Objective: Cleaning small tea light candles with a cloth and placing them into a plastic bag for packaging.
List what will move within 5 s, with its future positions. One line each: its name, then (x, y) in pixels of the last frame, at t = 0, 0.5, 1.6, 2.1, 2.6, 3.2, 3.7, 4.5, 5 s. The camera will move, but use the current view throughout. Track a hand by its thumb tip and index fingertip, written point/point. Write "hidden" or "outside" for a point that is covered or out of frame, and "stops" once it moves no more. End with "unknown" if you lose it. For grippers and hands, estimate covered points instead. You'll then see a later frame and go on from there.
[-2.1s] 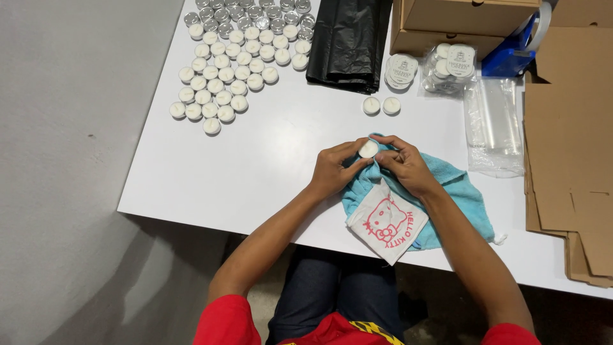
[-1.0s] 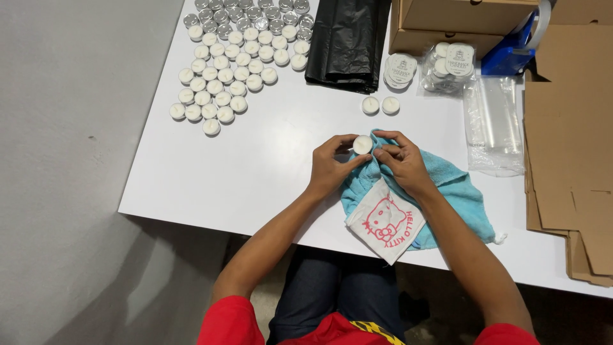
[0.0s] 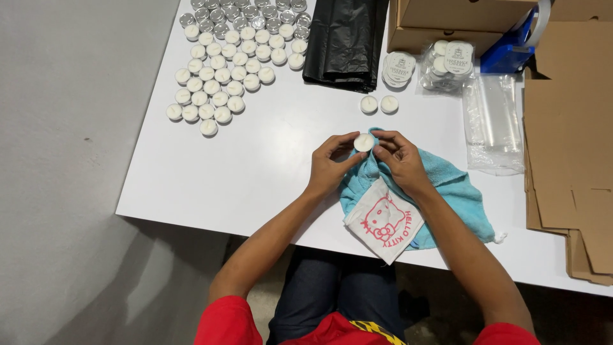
right hand: (375, 146)/(373, 132) (374, 149)/(371, 135) (373, 152)/(368, 134) (371, 153)/(368, 138) (373, 153)/(371, 144) (372, 154)/(371, 142) (372, 151)/(368, 140) (370, 153)/(372, 146) (371, 151)/(368, 140)

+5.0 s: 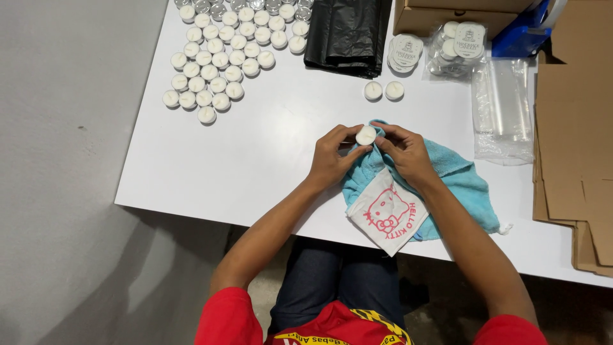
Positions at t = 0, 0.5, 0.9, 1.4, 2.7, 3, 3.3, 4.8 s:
white tea light candle: (366, 135) (344, 113) (352, 97) (353, 91) stops
white tea light candle: (207, 115) (207, 115) (207, 115) (207, 115) (242, 117) (364, 125) (373, 122) (367, 131)
left hand: (371, 147)/(363, 127) (349, 124)/(337, 105) (355, 109)/(344, 91) (356, 107)/(334, 86) (250, 128)/(233, 111) (364, 137)/(361, 110) (373, 133)/(372, 109) (368, 142)/(363, 119)
right hand: (374, 139)/(371, 127) (377, 136)/(375, 125) (376, 139)/(374, 127) (375, 136)/(373, 123) (390, 136)/(388, 139) (401, 126)/(394, 125) (385, 128)/(383, 118) (378, 141)/(380, 117)

